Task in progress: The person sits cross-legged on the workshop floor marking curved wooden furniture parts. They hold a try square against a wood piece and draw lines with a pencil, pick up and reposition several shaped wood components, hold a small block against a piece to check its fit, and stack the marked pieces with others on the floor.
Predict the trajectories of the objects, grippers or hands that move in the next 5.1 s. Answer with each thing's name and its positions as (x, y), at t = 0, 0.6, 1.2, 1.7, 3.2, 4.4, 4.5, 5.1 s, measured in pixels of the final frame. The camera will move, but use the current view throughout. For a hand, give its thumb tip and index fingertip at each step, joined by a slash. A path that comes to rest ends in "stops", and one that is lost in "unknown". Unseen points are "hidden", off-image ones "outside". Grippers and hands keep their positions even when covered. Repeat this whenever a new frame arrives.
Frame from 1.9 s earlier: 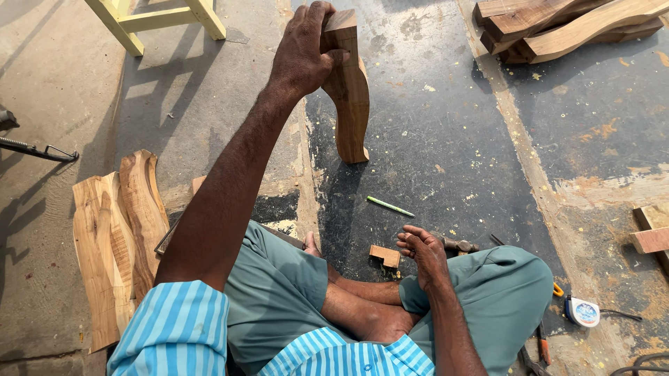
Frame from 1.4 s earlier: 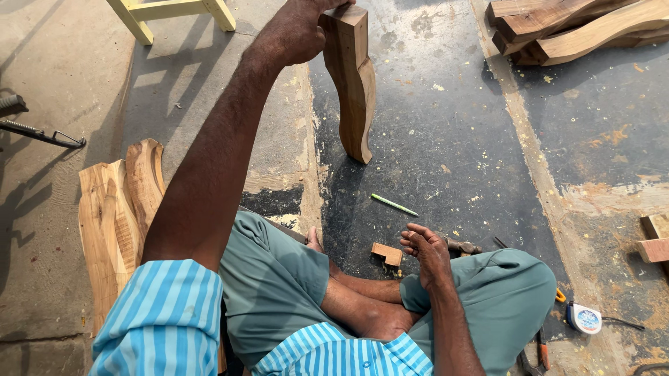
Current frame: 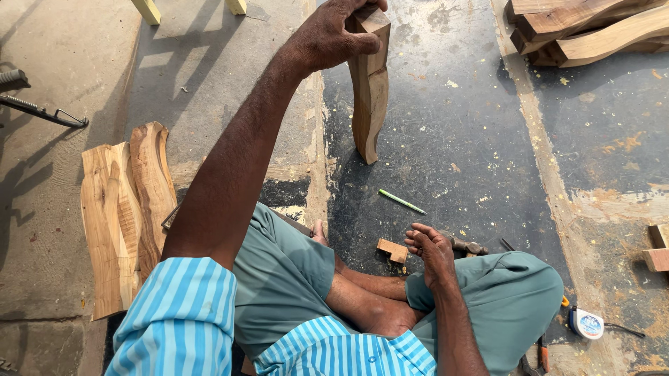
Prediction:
curved dark-grained wooden leg: (370, 97) (367, 101) (348, 99) (346, 97) (343, 94) (283, 237) (285, 235) (261, 239)
left hand: (376, 49)/(380, 9) (365, 58)/(383, 12) (348, 55)/(378, 18) (344, 45)/(379, 12) (344, 34)/(364, 24) (114, 234)/(133, 228) (122, 229)/(146, 218) (90, 214)/(146, 180)
right hand: (416, 233)/(414, 225) (416, 233)/(414, 226) (416, 233)/(413, 226) (418, 234)/(415, 226) (417, 236)/(414, 229) (417, 228)/(420, 208) (418, 225)/(418, 211) (393, 263)/(387, 254)

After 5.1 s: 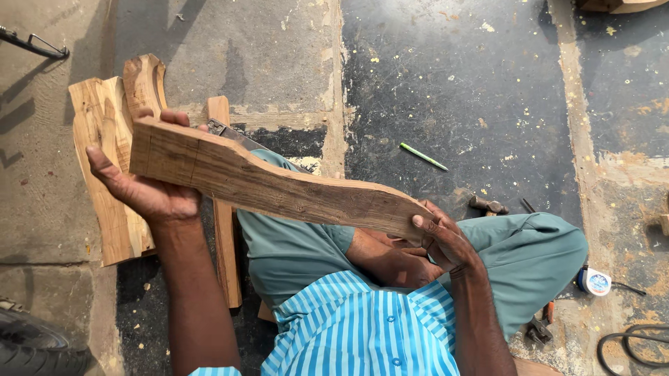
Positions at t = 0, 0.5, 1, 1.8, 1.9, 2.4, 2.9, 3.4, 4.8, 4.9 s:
curved dark-grained wooden leg: (280, 190) (347, 155) (375, 100) (372, 94) stops
curved two-tone wooden leg: (146, 107) (146, 107) (146, 107) (146, 107) (146, 107) (124, 128) (116, 129) (314, 165) (442, 114) (443, 114)
left hand: (94, 153)/(154, 117) (294, 98)/(299, 91) (372, 168)/(369, 157) (201, 202)/(141, 194) (196, 207)/(141, 198) (194, 206)/(150, 202) (136, 231)/(160, 220) (177, 165)/(224, 187) (411, 177)/(420, 155) (415, 186)/(422, 164)
right hand: (417, 221)/(406, 211) (384, 229)/(384, 221) (378, 155)/(375, 153) (414, 202)/(412, 192) (413, 198)/(411, 188) (411, 193)/(410, 185) (404, 184)/(402, 175) (466, 116)/(454, 102) (472, 218)/(426, 196) (471, 218)/(426, 198)

